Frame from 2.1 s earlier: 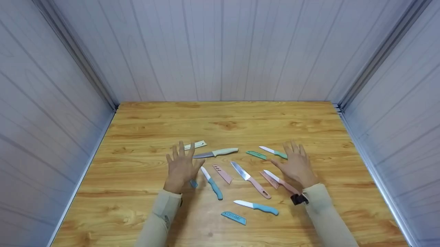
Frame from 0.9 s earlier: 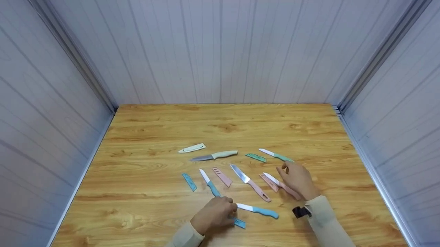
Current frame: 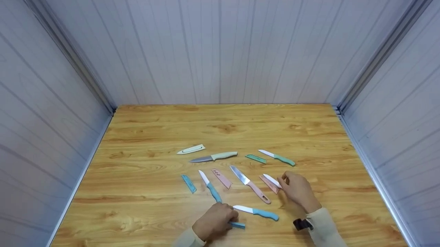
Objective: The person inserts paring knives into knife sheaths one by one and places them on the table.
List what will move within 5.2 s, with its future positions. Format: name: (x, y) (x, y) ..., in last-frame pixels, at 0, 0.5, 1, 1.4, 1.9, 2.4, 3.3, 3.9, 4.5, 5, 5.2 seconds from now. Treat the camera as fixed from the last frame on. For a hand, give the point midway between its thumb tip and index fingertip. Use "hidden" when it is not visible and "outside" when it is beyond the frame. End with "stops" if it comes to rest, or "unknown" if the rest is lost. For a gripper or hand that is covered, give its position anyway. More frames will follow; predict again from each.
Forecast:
blue knife sheath: (234, 224) (224, 202) (215, 184) (214, 183) (213, 182) (213, 180) (216, 170) (223, 167) (225, 170) (228, 172) (228, 173)
blue-handled paring knife: (256, 212) (256, 212) (256, 212) (256, 212) (256, 210) (257, 207) (263, 189) (263, 173) (260, 172) stops
left hand: (233, 224) (222, 202) (212, 185) (210, 184) (209, 183) (209, 180) (213, 169) (219, 166) (222, 167) stops
right hand: (277, 179) (268, 194) (262, 211) (263, 213) (261, 213) (261, 210) (265, 191) (264, 175) (261, 174) stops

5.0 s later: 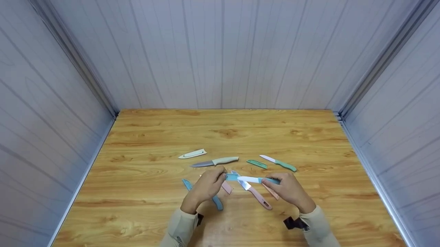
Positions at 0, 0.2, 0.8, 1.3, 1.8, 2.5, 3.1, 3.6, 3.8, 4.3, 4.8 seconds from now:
blue knife sheath: (229, 177) (229, 177) (231, 181) (232, 181) (232, 181) (233, 183) (235, 184) stops
blue-handled paring knife: (261, 180) (260, 180) (257, 182) (257, 183) (256, 182) (253, 183) (253, 185) stops
left hand: (225, 174) (226, 175) (227, 178) (228, 178) (229, 179) (229, 181) (231, 182) stops
right hand: (259, 180) (259, 180) (256, 182) (256, 182) (254, 182) (252, 183) (251, 185) stops

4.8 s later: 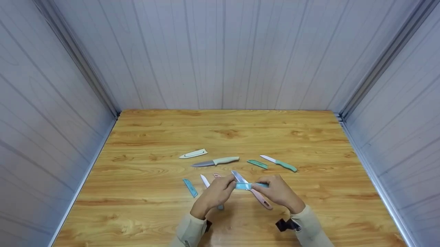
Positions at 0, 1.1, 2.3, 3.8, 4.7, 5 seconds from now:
blue knife sheath: (237, 186) (242, 198) (238, 217) stops
blue-handled paring knife: (250, 186) (254, 194) (251, 217) (246, 220) (252, 220) (252, 220)
left hand: (234, 183) (218, 177) (217, 178) (205, 175) (189, 185) (186, 185)
right hand: (249, 185) (260, 200) (254, 218) (255, 216) (254, 208) (250, 204)

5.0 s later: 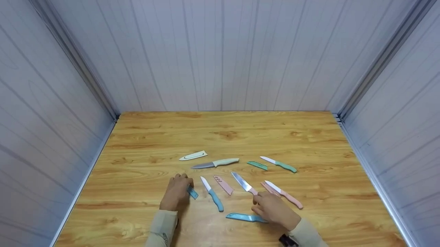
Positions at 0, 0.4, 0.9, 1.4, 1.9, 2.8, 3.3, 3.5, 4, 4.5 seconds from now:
blue knife sheath: (191, 191) (189, 193) (192, 178) (193, 179) (193, 180) (192, 175) (190, 173) (188, 173) (190, 172) (196, 173)
blue-handled paring knife: (212, 193) (212, 193) (212, 193) (212, 193) (211, 193) (209, 194) (209, 195) (209, 194) (225, 187) (242, 185)
left hand: (186, 187) (185, 187) (188, 179) (190, 179) (191, 180) (189, 175) (187, 174) (185, 173) (187, 172) (194, 173)
right hand: (251, 206) (244, 201) (228, 196) (215, 202) (214, 200) (214, 199) (213, 200) (211, 199) (228, 188) (244, 187)

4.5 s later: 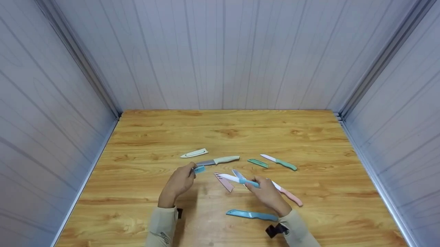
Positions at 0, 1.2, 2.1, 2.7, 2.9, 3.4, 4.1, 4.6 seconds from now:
blue knife sheath: (197, 170) (224, 171) (228, 176) (230, 177) (232, 178) (235, 178) (236, 179) (238, 181)
blue-handled paring knife: (242, 181) (259, 175) (256, 177) (254, 178) (254, 178) (253, 178) (250, 179) (248, 180)
left hand: (194, 170) (222, 171) (225, 175) (228, 176) (230, 176) (231, 176) (233, 177) (235, 179)
right hand: (245, 184) (265, 179) (261, 180) (261, 180) (261, 181) (259, 180) (256, 182) (254, 182)

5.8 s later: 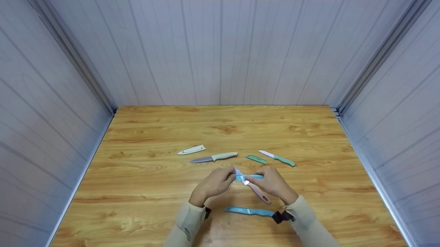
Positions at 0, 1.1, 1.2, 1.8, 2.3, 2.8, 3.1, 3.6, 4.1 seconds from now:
blue knife sheath: (236, 178) (209, 175) (205, 175) (184, 179) (178, 182) stops
blue-handled paring knife: (245, 177) (220, 171) (214, 171) (194, 174) (187, 177) stops
left hand: (233, 176) (207, 172) (202, 172) (182, 177) (176, 180) (176, 181) (177, 183) (176, 185) (174, 185)
right hand: (252, 179) (263, 174) (265, 176) (274, 180) (278, 182) (277, 183) stops

